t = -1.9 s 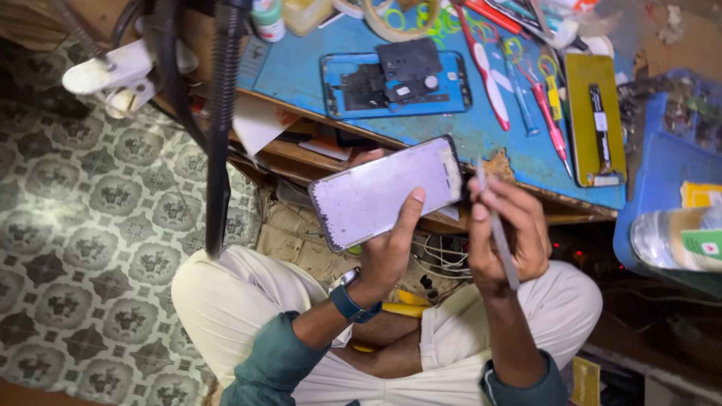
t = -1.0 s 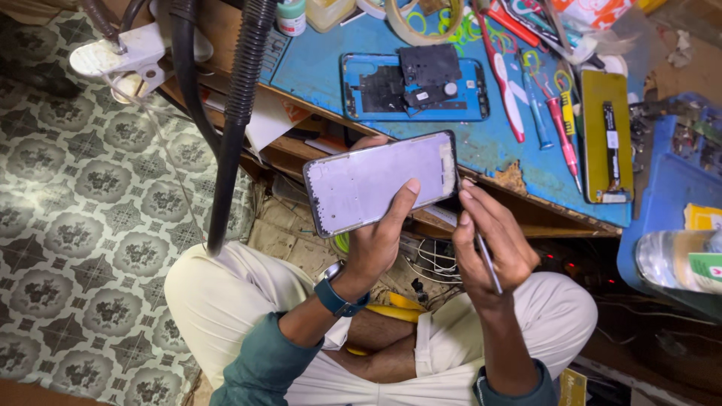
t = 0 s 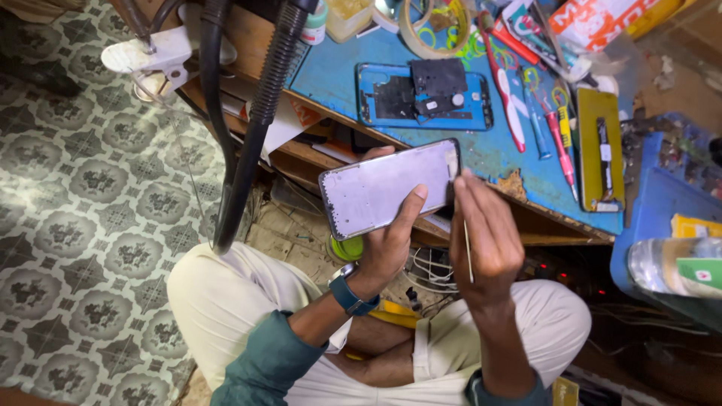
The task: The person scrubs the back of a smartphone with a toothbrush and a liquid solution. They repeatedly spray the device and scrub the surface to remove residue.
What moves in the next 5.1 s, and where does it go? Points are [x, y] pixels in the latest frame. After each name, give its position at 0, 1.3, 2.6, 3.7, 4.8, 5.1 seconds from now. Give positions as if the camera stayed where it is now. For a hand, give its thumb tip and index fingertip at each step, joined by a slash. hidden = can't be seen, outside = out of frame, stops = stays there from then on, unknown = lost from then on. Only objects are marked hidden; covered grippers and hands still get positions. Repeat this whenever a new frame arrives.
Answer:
metal tweezers: [466, 228] [459, 220] [464, 248] [469, 240] [465, 255] [464, 256]
right hand: [462, 196]/[462, 178] [457, 190]/[456, 169] [465, 224]/[460, 200] [469, 214]/[462, 187] [463, 229]/[457, 201] [463, 230]/[458, 203]

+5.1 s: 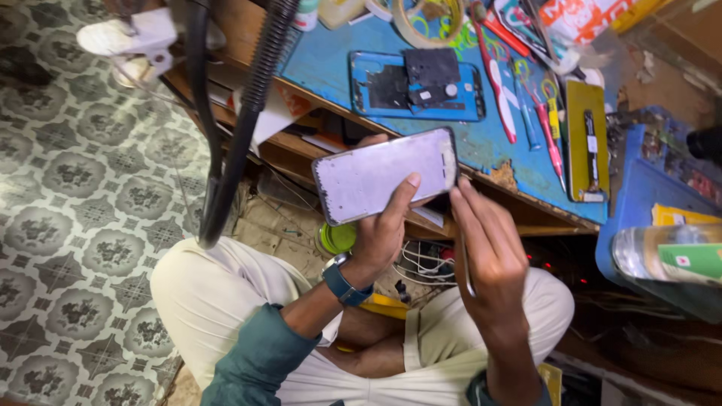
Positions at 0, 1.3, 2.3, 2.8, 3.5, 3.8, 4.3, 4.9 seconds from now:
smartphone body with pale metal plate: [386, 176] [387, 175] [389, 178] [384, 178] [382, 184] [389, 181] [412, 193] [437, 233]
metal tweezers: [464, 242] [548, 244] [539, 140] [539, 140] [539, 140] [539, 140] [539, 140] hidden
pink and white toothbrush: [496, 77] [496, 77] [482, 187] [470, 191] [452, 190] [472, 184] [536, 252] [548, 115]
left hand: [415, 178]/[388, 138] [415, 177]/[386, 138] [417, 179]/[389, 140] [413, 182]/[388, 144] [411, 183]/[384, 146] [413, 183]/[389, 147] [428, 196]/[428, 155] [396, 165]/[480, 219]
right hand: [462, 217]/[458, 191] [530, 201]/[541, 187] [501, 228]/[493, 178] [490, 251]/[481, 191] [456, 231]/[450, 186] [482, 237]/[479, 186] [525, 271]/[540, 243] [556, 141]/[557, 126]

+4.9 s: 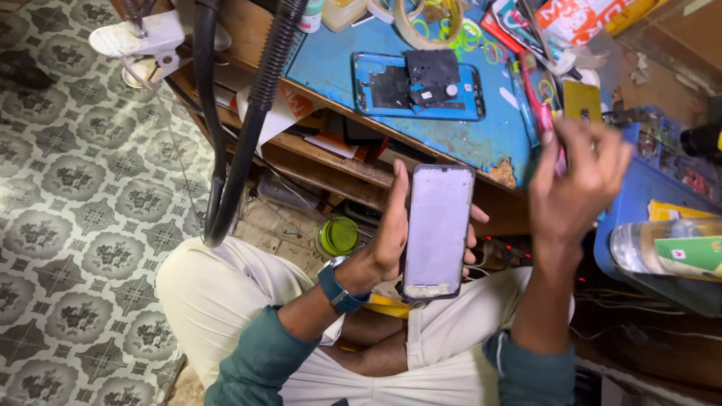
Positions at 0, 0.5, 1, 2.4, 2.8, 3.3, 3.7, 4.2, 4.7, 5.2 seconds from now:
smartphone body with pale metal plate: [438, 231] [443, 223] [451, 204] [451, 204] [460, 212] [460, 211] [456, 209] [439, 188] [422, 178] [401, 176]
clear spray bottle with green label: [672, 249] [672, 249] [672, 249] [525, 269] [521, 215] [516, 218] [510, 223] [483, 247] [456, 268] [431, 313]
left hand: [397, 165]/[479, 218] [409, 170]/[479, 208] [422, 174]/[480, 181] [442, 197]/[464, 171] [456, 211]/[479, 185] [459, 215]/[477, 183] [455, 212]/[473, 178] [436, 194]/[448, 152] [415, 181]/[423, 142] [389, 174]/[395, 148]
right hand: [551, 141]/[552, 127] [486, 172]/[486, 160] [686, 235]/outside [551, 265]/[599, 186] [489, 207]/[545, 170] [490, 203]/[539, 180] [481, 208]/[532, 187] [461, 229]/[495, 215] [438, 250]/[464, 236] [413, 295]/[463, 250]

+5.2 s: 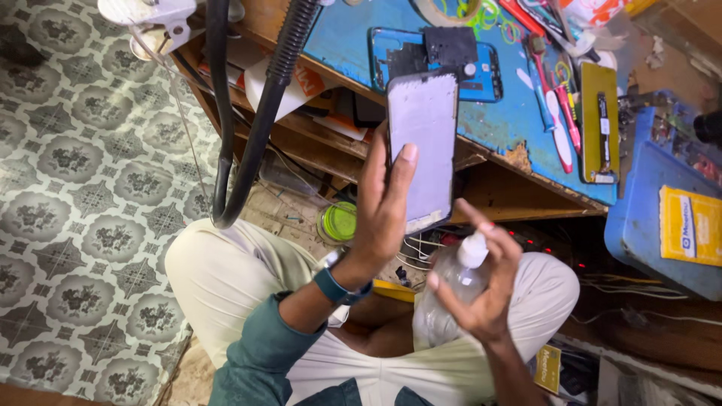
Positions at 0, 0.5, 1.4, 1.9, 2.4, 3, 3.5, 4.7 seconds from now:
smartphone body with pale metal plate: [422, 151] [413, 144] [502, 179] [470, 127] [471, 126] [476, 132] [488, 143] [466, 160]
clear spray bottle with green label: [451, 291] [465, 243] [563, 249] [472, 257] [473, 251] [501, 242] [520, 228] outside
left hand: [410, 148]/[415, 122] [403, 151]/[397, 119] [462, 196]/[474, 155] [455, 180]/[446, 128] [454, 181]/[446, 129] [459, 184]/[453, 134] [470, 192]/[466, 140] [426, 158]/[471, 137]
right hand: [429, 275]/[483, 228] [437, 238]/[474, 209] [526, 212]/[629, 171] [453, 237]/[496, 225] [456, 228]/[494, 222] [476, 218]/[520, 210] [490, 209]/[536, 188] outside

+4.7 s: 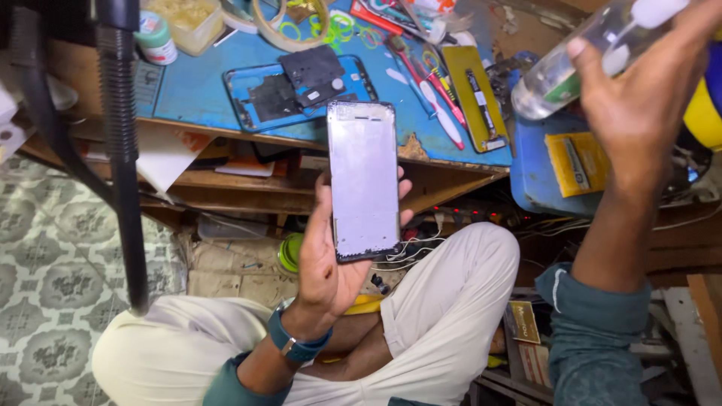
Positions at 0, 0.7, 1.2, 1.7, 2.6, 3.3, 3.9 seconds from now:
smartphone body with pale metal plate: [364, 180] [392, 199] [383, 199] stops
metal tweezers: hidden hidden hidden [450, 64] [410, 236] [421, 238] [420, 237]
clear spray bottle with green label: [592, 56] [597, 118] [552, 133] stops
left hand: [324, 188]/[364, 157] [356, 204]/[405, 188] [349, 205]/[400, 188] [348, 201]/[407, 188] [373, 239]/[366, 207] [384, 262]/[356, 213] [385, 257]/[354, 213]
right hand: [589, 61]/[669, 7] [598, 106]/[643, 70] [443, 77]/[446, 69] [462, 26]/[463, 31] [408, 216]/[410, 204] stops

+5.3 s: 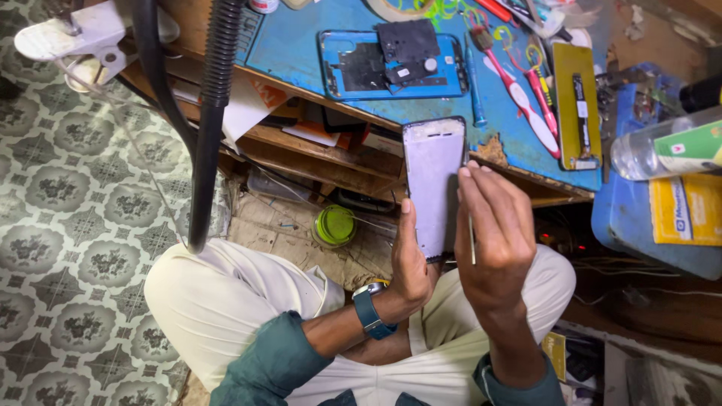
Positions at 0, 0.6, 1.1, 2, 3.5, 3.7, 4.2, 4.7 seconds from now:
smartphone body with pale metal plate: [435, 188] [442, 189] [429, 169] [420, 170] [428, 166] [434, 196] [462, 165] [405, 169]
metal tweezers: [469, 214] [478, 201] [534, 162] [483, 154] [464, 188] [536, 202] [527, 207] [450, 249]
left hand: [404, 213]/[442, 191] [431, 239]/[418, 195] [387, 164]/[445, 177] [380, 165]/[439, 182] [381, 175]/[439, 184] [392, 183]/[445, 199] [427, 238]/[444, 203] [410, 190]/[383, 149]
right hand: [467, 198]/[466, 176] [475, 179]/[474, 157] [513, 152]/[504, 131] [456, 139]/[445, 117] [449, 185]/[433, 167] [482, 178]/[477, 152] [509, 170]/[508, 155] [443, 229]/[446, 213]

